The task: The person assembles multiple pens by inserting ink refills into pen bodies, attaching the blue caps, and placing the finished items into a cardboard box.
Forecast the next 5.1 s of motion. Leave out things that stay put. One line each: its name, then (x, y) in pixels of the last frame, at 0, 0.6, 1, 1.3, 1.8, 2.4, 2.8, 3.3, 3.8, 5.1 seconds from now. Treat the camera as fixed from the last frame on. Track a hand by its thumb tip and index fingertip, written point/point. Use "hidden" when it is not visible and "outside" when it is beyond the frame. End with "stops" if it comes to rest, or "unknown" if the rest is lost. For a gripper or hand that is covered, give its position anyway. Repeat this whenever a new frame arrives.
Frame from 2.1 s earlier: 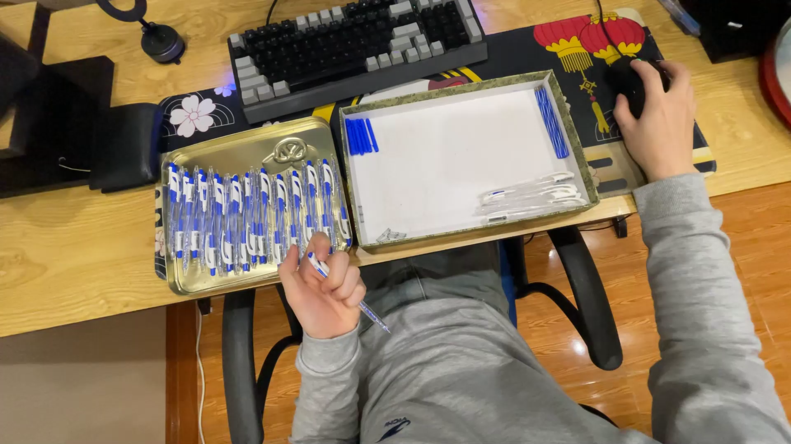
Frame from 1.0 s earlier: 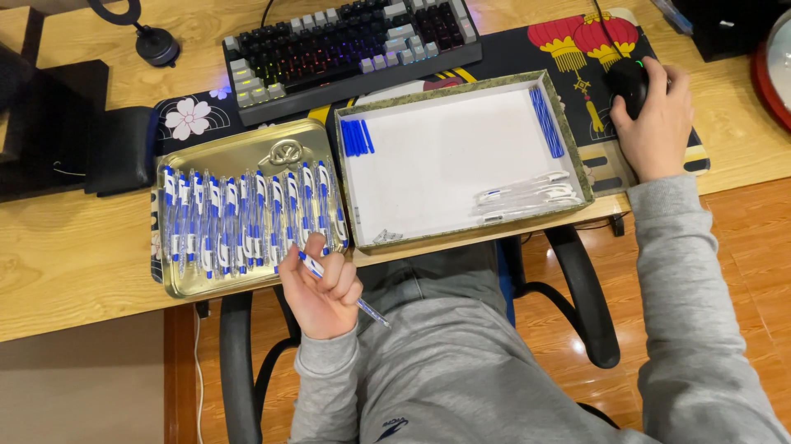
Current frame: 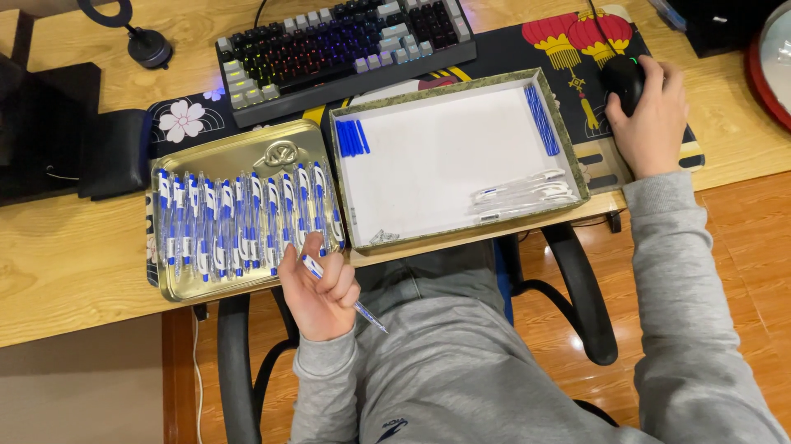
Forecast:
blue and white retractable pen: (345, 294) (343, 293) (354, 272) (332, 253) (296, 242) (265, 217) (272, 215) (264, 221) stops
left hand: (309, 251)/(317, 250) (293, 250)/(318, 260) (342, 254)/(347, 222) (328, 256)/(349, 226) (308, 237)/(295, 219) (271, 208)/(265, 199) (272, 210)/(268, 196) (291, 205)/(284, 189) outside (365, 280)/(362, 282)

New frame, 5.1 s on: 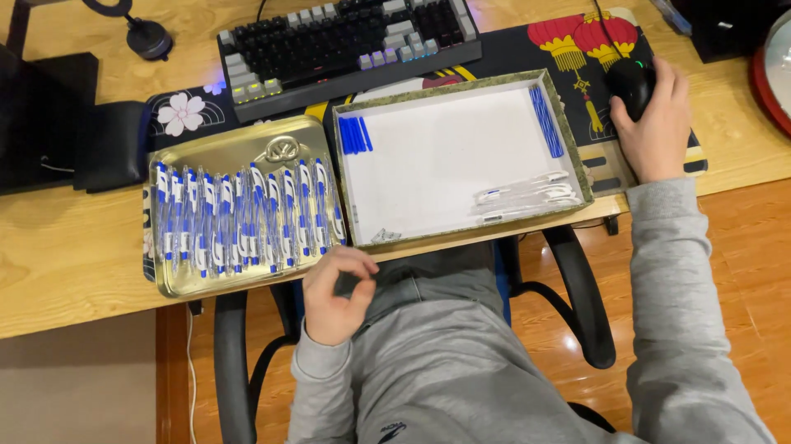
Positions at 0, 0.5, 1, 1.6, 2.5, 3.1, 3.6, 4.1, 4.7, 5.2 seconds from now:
left hand: (369, 277)/(365, 279) (289, 316)/(324, 318) (318, 302)/(314, 316) (287, 286)/(301, 290) (324, 289)/(312, 304) (303, 281)/(307, 297) (304, 280)/(308, 302) (302, 281)/(303, 301) (253, 306)/(294, 302) (323, 274)/(303, 290)

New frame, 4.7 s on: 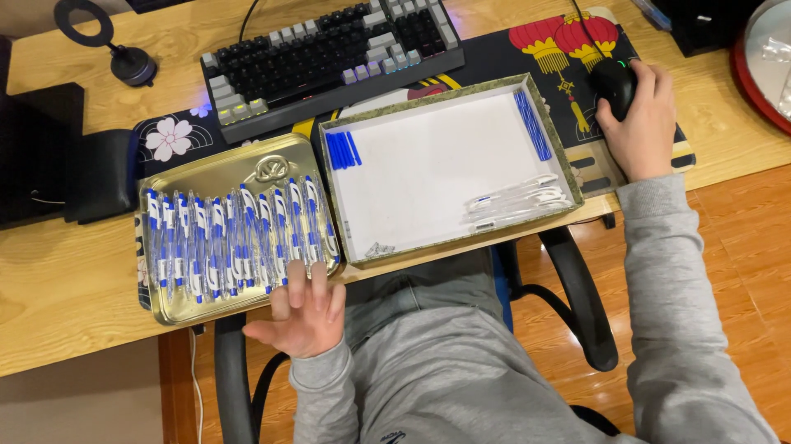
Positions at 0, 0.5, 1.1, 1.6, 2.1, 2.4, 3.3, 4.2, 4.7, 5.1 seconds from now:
left hand: (245, 331)/(288, 323) (315, 294)/(296, 310) (323, 298)/(300, 320) (331, 302)/(306, 324) (341, 305)/(311, 327) (341, 307)/(309, 327) (330, 311)/(306, 317) (318, 303)/(299, 309) (312, 304)/(298, 309) (307, 301)/(296, 304)

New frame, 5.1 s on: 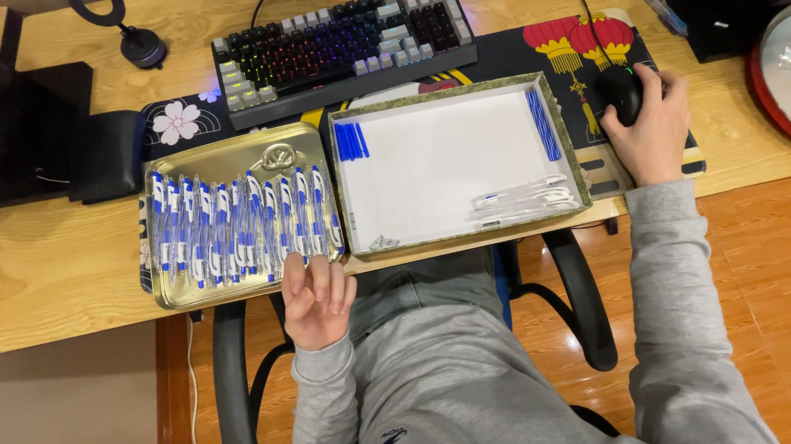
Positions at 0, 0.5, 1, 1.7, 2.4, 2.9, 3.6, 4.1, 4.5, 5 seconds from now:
black computer mouse: (622, 96) (615, 97) (604, 118) stops
clear pen barrel with white clip: (523, 186) (523, 186) (516, 193) (459, 209) (348, 246) (339, 291) (357, 276) stops
small metal spring: hidden hidden hidden hidden hidden (364, 236) (363, 268) (361, 269) hidden hidden
left hand: (313, 291)/(301, 294) (315, 292)/(302, 295) (315, 294)/(302, 309) (373, 271)/(354, 262) (331, 275)/(312, 265) (313, 278)/(308, 251) (361, 279)/(359, 258) (359, 276)/(363, 259) (357, 276)/(363, 259) (360, 270)/(366, 256)
right hand: (613, 110)/(639, 66) (609, 102)/(629, 66) (512, 206)/(503, 189) (437, 223)/(425, 209) (358, 241)/(354, 220) (350, 237)/(350, 230) (370, 271)/(367, 263) (372, 273)/(368, 264) (436, 161)/(442, 135) (475, 154)/(498, 128)

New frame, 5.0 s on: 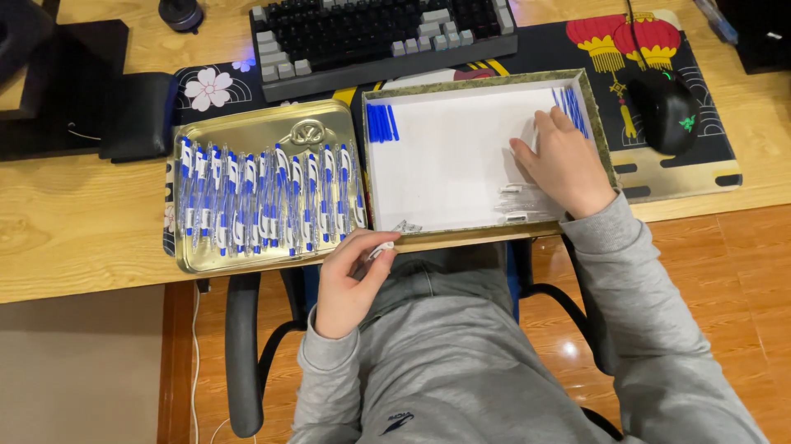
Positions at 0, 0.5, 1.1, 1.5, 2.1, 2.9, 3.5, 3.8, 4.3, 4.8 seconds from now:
clear pen barrel with white clip: (378, 252) (378, 250) (378, 253) (378, 252) (374, 257) (372, 254) (372, 254) (369, 256) (398, 270) (412, 275)
thin blue ink refill: hidden hidden (519, 132) (514, 146) (437, 232) hidden hidden hidden hidden hidden
blue pen cap: hidden hidden hidden hidden hidden (385, 123) (418, 118) (426, 167) (432, 259) (455, 258)
left hand: (391, 246)/(399, 233) (389, 247)/(396, 234) (392, 252)/(400, 236) (394, 249)/(400, 236) (397, 248)/(399, 241) (394, 245)/(395, 237) (394, 244)/(394, 236) (391, 245)/(396, 236) (425, 261)/(432, 255) (434, 269)/(437, 257)
right hand: (511, 142)/(536, 118) (528, 131)/(549, 114) (515, 152)/(514, 134) (519, 154)/(533, 149) (457, 227)/(460, 227) (408, 155)/(385, 131) (430, 144)/(422, 144) (436, 169)/(435, 168) (431, 248)/(417, 241) (443, 267)/(436, 264)

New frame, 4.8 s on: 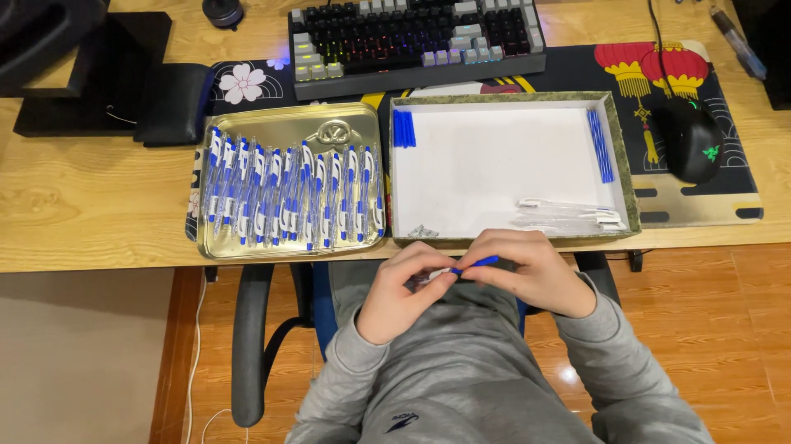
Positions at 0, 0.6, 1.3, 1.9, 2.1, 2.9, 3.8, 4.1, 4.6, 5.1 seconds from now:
clear pen barrel with white clip: (431, 277) (428, 280) (441, 278) (470, 288) (458, 272) (282, 232) (295, 206) (295, 196) (299, 188) (299, 188)
blue pen cap: (477, 264) (464, 270) (454, 277) hidden hidden hidden hidden hidden hidden hidden
left hand: (453, 274)/(458, 263) (454, 278)/(456, 269) (454, 279)/(453, 272) (473, 287)/(474, 278) (460, 277)/(462, 263) (299, 239)/(291, 228) (309, 214)/(304, 197) (312, 213)/(311, 194) (313, 219)/(315, 196) (314, 208)/(308, 196)
right hand: (464, 272)/(458, 268) (468, 271)/(463, 263) (466, 279)/(450, 266) (471, 323)/(487, 208) (510, 315)/(563, 216) (565, 283)/(595, 207) (537, 248)/(571, 197) (551, 229)/(564, 195) (549, 202)/(542, 191) (549, 207)/(548, 201)

